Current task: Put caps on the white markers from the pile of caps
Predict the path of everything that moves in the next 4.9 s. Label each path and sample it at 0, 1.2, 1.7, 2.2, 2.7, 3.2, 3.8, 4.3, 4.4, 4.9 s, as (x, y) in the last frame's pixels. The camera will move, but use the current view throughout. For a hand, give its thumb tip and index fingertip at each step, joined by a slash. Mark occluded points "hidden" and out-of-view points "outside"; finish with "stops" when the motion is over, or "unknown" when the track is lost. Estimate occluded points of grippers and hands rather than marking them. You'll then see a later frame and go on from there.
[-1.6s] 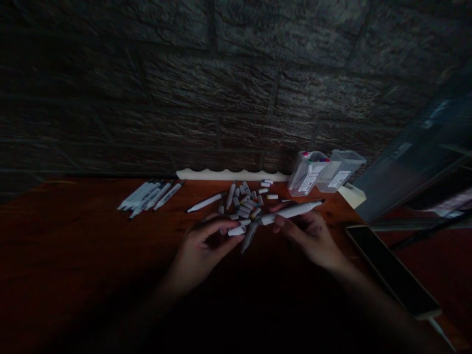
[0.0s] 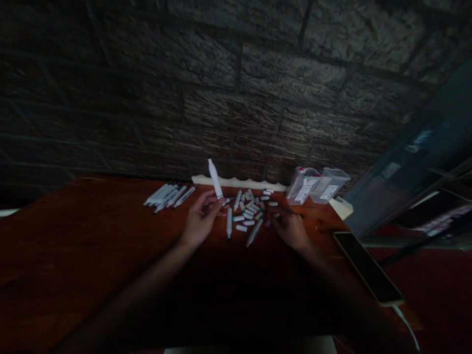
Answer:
white marker: (215, 178) (218, 184) (224, 188) (227, 187) (229, 188) (229, 190) (214, 187) (210, 184) (210, 183) (214, 184)
left hand: (225, 201)/(221, 194) (229, 206)/(223, 200) (230, 208)/(226, 201) (231, 210)/(227, 202) (231, 212)/(228, 204) (232, 212)/(228, 203) (223, 204)/(222, 199) stops
right hand: (270, 216)/(265, 212) (281, 212)/(275, 205) (267, 212)/(264, 211) (273, 212)/(269, 209) (267, 221)/(262, 214) (288, 212)/(282, 208) (285, 214)/(280, 209) (282, 214)/(278, 208) (277, 217)/(272, 208) (264, 225)/(258, 218)

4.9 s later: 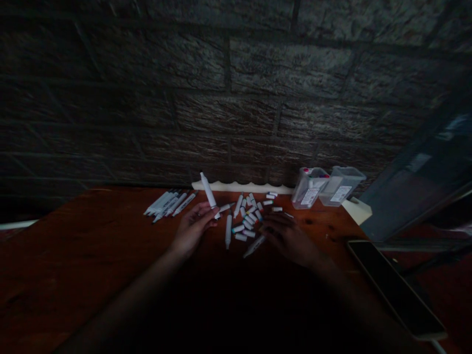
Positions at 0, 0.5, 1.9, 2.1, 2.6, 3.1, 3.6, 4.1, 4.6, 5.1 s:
white marker: (208, 191) (183, 184) (224, 199) stops
white marker with green-ended cap: hidden hidden hidden hidden hidden hidden hidden (317, 179) (344, 152) (332, 164)
left hand: (219, 211)/(215, 206) (202, 200)/(196, 198) (226, 220)/(225, 215) (226, 219)/(224, 215) (225, 219)/(221, 212) (227, 219)/(223, 212) (224, 218)/(224, 211) stops
right hand: (264, 233)/(259, 225) (281, 221)/(275, 214) (277, 230)/(271, 221) (277, 227)/(273, 218) (274, 227)/(269, 220) (269, 244)/(260, 231) (285, 217)/(278, 209) (319, 174)/(316, 175) (382, 127)/(377, 129) (350, 146)/(348, 148)

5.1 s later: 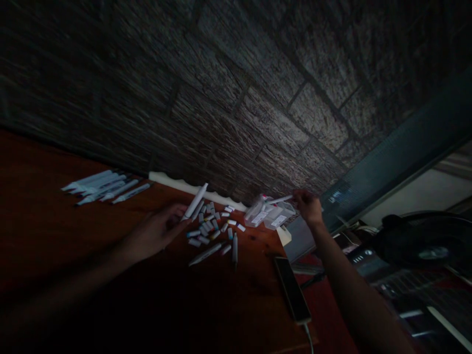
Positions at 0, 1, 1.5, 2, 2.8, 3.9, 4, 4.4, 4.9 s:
white marker: (195, 201) (197, 202) (195, 197) (185, 190) (185, 191) (184, 192) (185, 199) (209, 219) (212, 234)
white marker cap: hidden hidden hidden hidden hidden (189, 220) (196, 225) (198, 244) (194, 242)
white marker with green-ended cap: (281, 200) (288, 194) (275, 208) (263, 209) stops
white marker cap: hidden hidden hidden hidden hidden (218, 228) (217, 233) (241, 222) (248, 222)
left hand: (190, 220)/(193, 214) (190, 220)/(194, 215) (189, 219)/(191, 212) (184, 213)/(180, 207) (184, 214)/(180, 206) (193, 217)/(190, 212) (197, 221)/(194, 216) (200, 243)/(202, 235) (199, 251)/(200, 241)
right hand: (295, 192)/(293, 193) (302, 183)/(300, 184) (287, 196)/(286, 195) (207, 228)/(207, 214) (221, 228)/(221, 216) (220, 230)/(222, 223) (217, 237)/(221, 227) (242, 224)/(242, 216) (248, 226)/(249, 216)

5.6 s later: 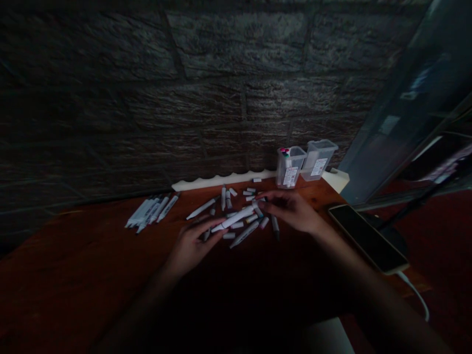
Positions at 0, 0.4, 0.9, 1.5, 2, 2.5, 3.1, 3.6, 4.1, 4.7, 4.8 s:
white marker: (236, 217) (236, 223) (236, 237) (226, 258) (239, 228) (236, 222) (268, 212) (276, 219) (319, 138) (305, 151) (303, 153)
white marker cap: (217, 228) (212, 227) (210, 240) (200, 262) (213, 227) (214, 227) (263, 233) (271, 239) hidden hidden hidden
white marker cap: (259, 204) (258, 217) hidden hidden hidden (259, 214) (273, 189) (280, 196) (342, 129) (313, 144) (309, 146)
left hand: (225, 233)/(227, 220) (222, 232)/(219, 223) (182, 203)/(208, 202) (185, 207)/(214, 213) (198, 211)/(210, 214) (222, 227)/(225, 222) (218, 226)/(223, 221) (215, 225)/(220, 224) (214, 222)/(220, 217) (205, 214)/(209, 210) (197, 211)/(200, 206)
right hand: (262, 208)/(255, 204) (257, 223)/(251, 224) (241, 243)/(236, 241) (227, 267)/(223, 262) (237, 236)/(234, 234) (249, 207)/(246, 207) (280, 180)/(269, 201) (282, 182)/(275, 203) (324, 130)/(317, 145) (281, 177)/(279, 177) (271, 195)/(268, 196)

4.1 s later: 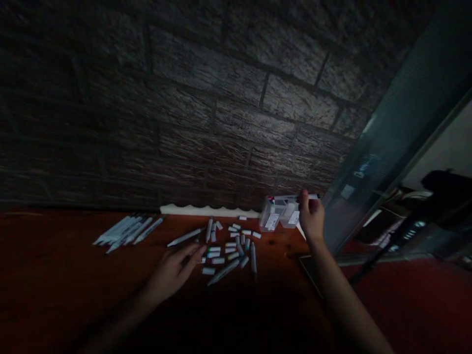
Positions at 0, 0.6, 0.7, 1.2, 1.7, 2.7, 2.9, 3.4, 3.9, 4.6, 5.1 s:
white marker: (299, 198) (288, 205) (286, 206) (278, 211) stops
white marker cap: (313, 197) (294, 201) (292, 201) (280, 204) stops
white marker: (185, 237) (185, 237) (185, 237) (197, 242) (193, 238) (229, 254) (226, 260) (227, 261) (220, 258) (205, 259) (217, 273)
left hand: (203, 254)/(207, 251) (195, 244)/(198, 241) (187, 240)/(189, 236) (188, 246)/(189, 244) (184, 248)/(184, 237) (206, 255)/(204, 254) (210, 261)/(204, 269) (205, 250)/(208, 248) (198, 242)/(201, 242) (191, 234)/(182, 248) (210, 255)/(203, 260)
right hand: (302, 195)/(297, 203) (268, 222)/(265, 221) (257, 236)/(254, 237) (249, 245)/(247, 246) (247, 246)/(246, 245) (232, 266)/(226, 261) (228, 271)/(223, 266) (243, 247)/(239, 248) (246, 242)/(245, 256) (241, 252)/(240, 259) (250, 255)/(250, 248)

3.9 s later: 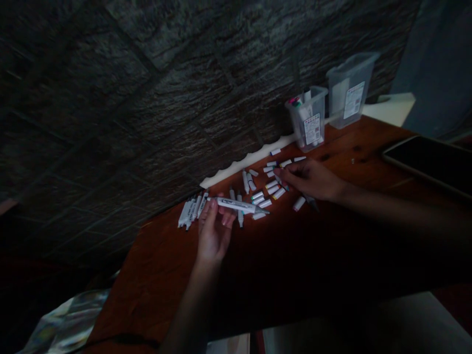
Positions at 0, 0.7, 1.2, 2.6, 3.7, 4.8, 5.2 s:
white marker: (237, 206) (226, 213) (257, 218) (273, 200) (271, 199) (312, 143) (306, 143)
left hand: (216, 199)/(223, 196) (207, 195)/(212, 209) (246, 202)/(244, 208) (268, 228)/(268, 219) (266, 224)/(267, 218) (242, 190)/(242, 191) (257, 194)/(258, 192)
right hand: (276, 172)/(285, 186) (278, 184)/(283, 191) (296, 181)/(294, 174) (272, 208)/(271, 200) (272, 210)/(266, 209) (291, 146)/(294, 156) (286, 150)/(291, 159)

